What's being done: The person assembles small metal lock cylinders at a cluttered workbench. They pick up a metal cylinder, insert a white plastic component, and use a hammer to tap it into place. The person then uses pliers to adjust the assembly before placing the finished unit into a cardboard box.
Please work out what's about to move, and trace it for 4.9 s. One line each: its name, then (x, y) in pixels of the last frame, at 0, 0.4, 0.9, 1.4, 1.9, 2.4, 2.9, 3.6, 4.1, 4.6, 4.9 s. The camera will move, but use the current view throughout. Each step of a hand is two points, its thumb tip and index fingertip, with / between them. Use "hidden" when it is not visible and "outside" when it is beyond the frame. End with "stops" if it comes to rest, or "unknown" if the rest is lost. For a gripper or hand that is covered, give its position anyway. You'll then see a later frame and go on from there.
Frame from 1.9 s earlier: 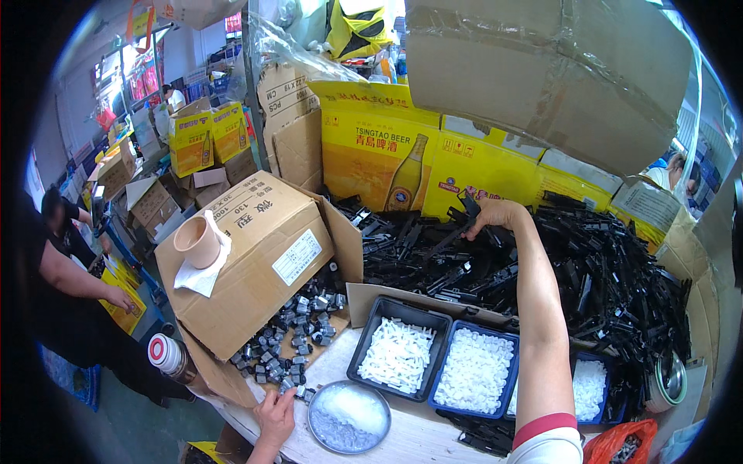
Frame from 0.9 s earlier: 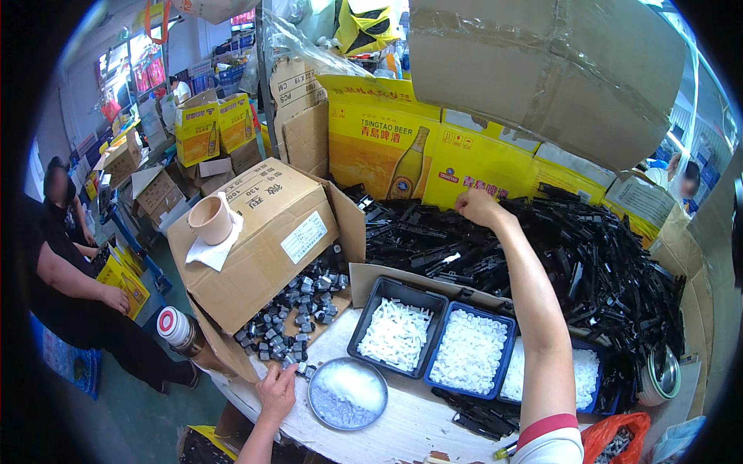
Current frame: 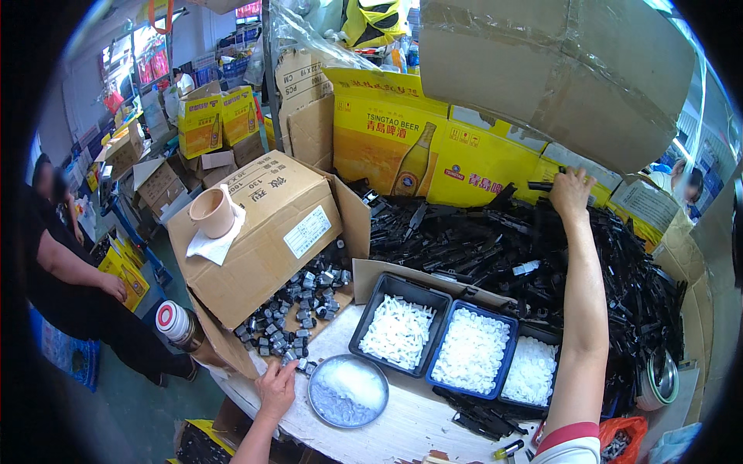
bunch of black plastic housings: hidden hidden hidden hidden hidden hidden hidden (415, 219) (421, 201) (499, 149) (525, 277)
right hand: (557, 186)/(557, 182) (427, 214)/(424, 203) (395, 235)/(389, 216) (514, 206)/(512, 203) (442, 249)/(433, 235) (534, 191)/(536, 183) (419, 252)/(410, 237) (408, 242)/(400, 231) (430, 215)/(427, 205) (513, 181)/(520, 149) (547, 291)/(549, 264)

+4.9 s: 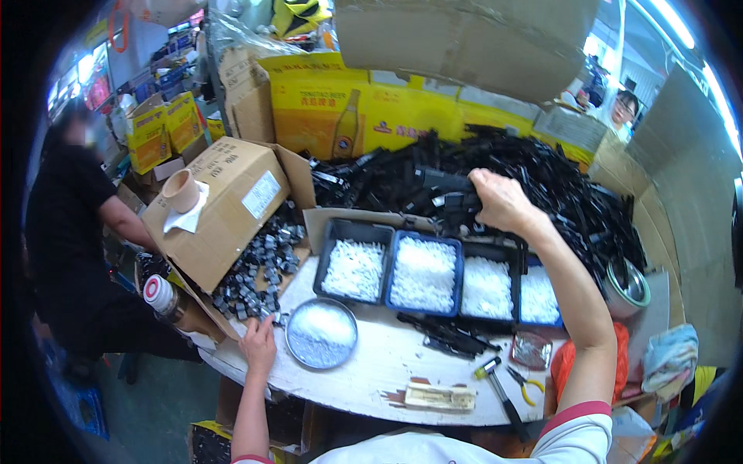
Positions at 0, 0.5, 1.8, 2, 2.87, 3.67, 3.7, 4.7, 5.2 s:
bunch of black plastic housings: (453, 197) (452, 267) (473, 293) stops
long black plastic housing: hidden hidden (488, 287) (486, 284) (433, 396) (445, 401) (445, 401) (464, 404) (464, 404)
small gray and black block: hidden (256, 314) (394, 380) (405, 376) (403, 382) (419, 392) stops
small white plastic piece: hidden hidden hidden hidden hidden hidden hidden (412, 341) (428, 376)
left hand: (269, 330)/(272, 320) (262, 324)/(263, 313) (388, 383)/(391, 371) (401, 381)/(401, 368) (402, 388)/(403, 375) (412, 391)/(411, 390) (412, 391)/(412, 390) (416, 350)/(410, 343) (429, 379)/(430, 371)
right hand: (479, 209)/(474, 184) (471, 262)/(464, 243) (496, 318)/(494, 313) (487, 292)/(488, 283) (451, 405)/(439, 397) (448, 404)/(437, 400) (448, 405)/(438, 400) (526, 352)/(527, 350) (528, 350)/(529, 347)

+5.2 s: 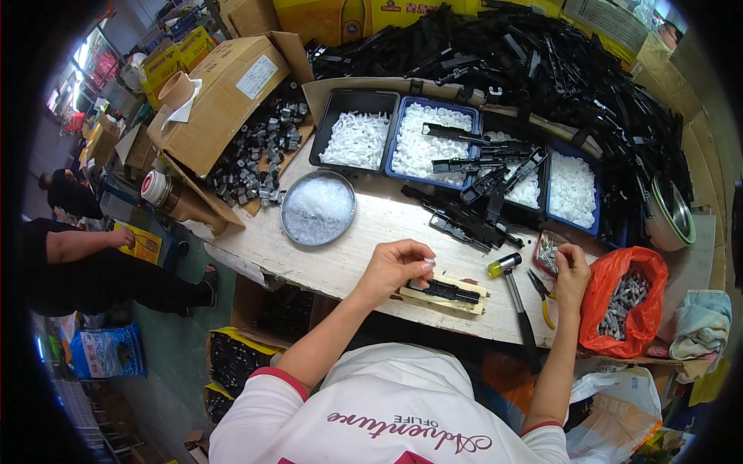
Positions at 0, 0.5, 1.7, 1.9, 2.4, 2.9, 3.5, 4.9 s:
small white plastic piece: (430, 262) (447, 289) (422, 284) (425, 285) stops
thin metal pin: (555, 252) (452, 280) (429, 283) hidden hidden hidden hidden hidden
left hand: (430, 266)/(433, 257) (448, 296)/(451, 264) (420, 287)/(429, 271) stops
right hand: (554, 255)/(556, 252) (454, 275)/(456, 274) (440, 286)/(438, 284) stops

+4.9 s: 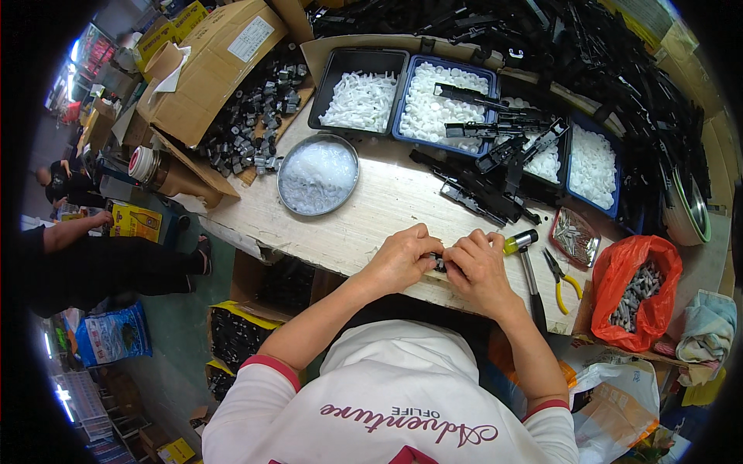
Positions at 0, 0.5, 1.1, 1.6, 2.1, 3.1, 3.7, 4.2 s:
small white plastic piece: hidden hidden hidden (552, 153) (499, 239) (472, 263) (474, 265) (464, 257)
thin metal pin: hidden hidden hidden (570, 224) (517, 224) (480, 255) (476, 262) (468, 254)
left hand: (432, 264)/(442, 251) (486, 259)/(487, 248) (534, 170)/(536, 169) (544, 156)/(549, 152) (494, 242)/(498, 232) (467, 266)/(477, 257) (466, 268)/(473, 258) (456, 266)/(460, 251)
right hand: (450, 266)/(450, 259) (553, 237)/(555, 234) (562, 230)/(561, 227) (574, 229)/(575, 223) (524, 233)/(523, 224) (484, 254)/(486, 246) (480, 258)/(483, 251) (470, 269)/(474, 263)

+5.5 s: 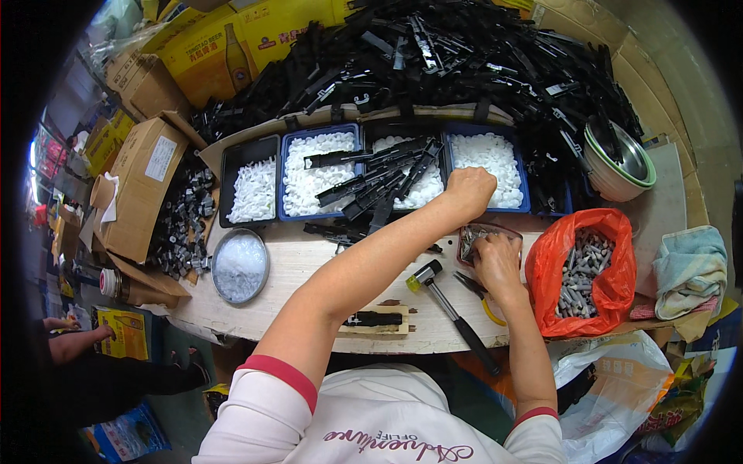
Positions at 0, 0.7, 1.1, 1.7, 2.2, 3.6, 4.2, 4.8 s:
small white plastic piece: hidden (437, 253) (399, 301) (377, 299) (373, 304) hidden (363, 319) (363, 319)
thin metal pin: hidden (467, 248) (401, 292) (376, 293) (376, 297) hidden hidden hidden
left hand: (473, 196)/(476, 191) (436, 253)/(442, 247) (395, 304)/(404, 296) (366, 301)/(374, 295) (367, 311)/(377, 295) (373, 321)/(372, 310) (320, 257)/(320, 247) (260, 176)/(263, 169)
right hand: (479, 255)/(479, 247) (473, 253)/(472, 250) (409, 289)/(410, 288) (388, 304)/(385, 297) (378, 314)/(376, 310) (492, 272)/(494, 264) (578, 268)/(585, 261) (592, 272)/(594, 266)

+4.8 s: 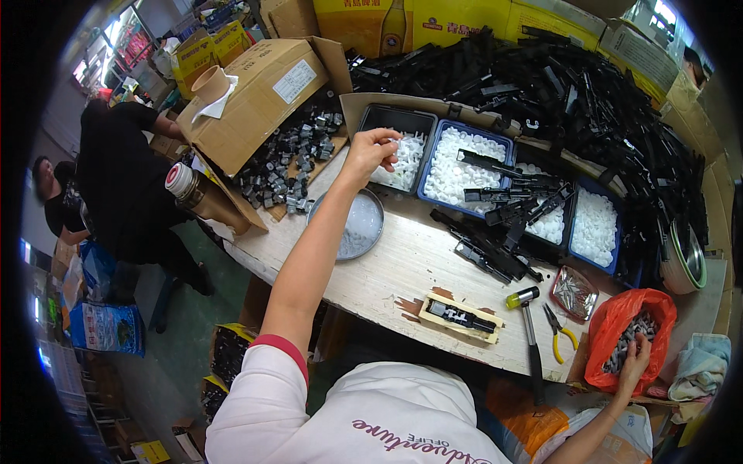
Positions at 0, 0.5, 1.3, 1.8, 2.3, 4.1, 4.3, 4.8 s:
gray cylinder: hidden (629, 349) (515, 306) (464, 301) (474, 313) (474, 322) stops
slim white plastic rod: (396, 140) (351, 225) (396, 254) (444, 292) (458, 305) (460, 317) stops
left hand: (398, 147)/(401, 141) (356, 232)/(354, 224) (395, 256)/(398, 249) (435, 284)/(438, 282) (452, 305)/(456, 298) (456, 326)/(459, 316) stops
right hand: (631, 343)/(634, 339) (623, 353)/(627, 343) (512, 312)/(521, 302) (467, 311)/(480, 308) (482, 324)/(489, 317) (485, 329)/(489, 329) stops

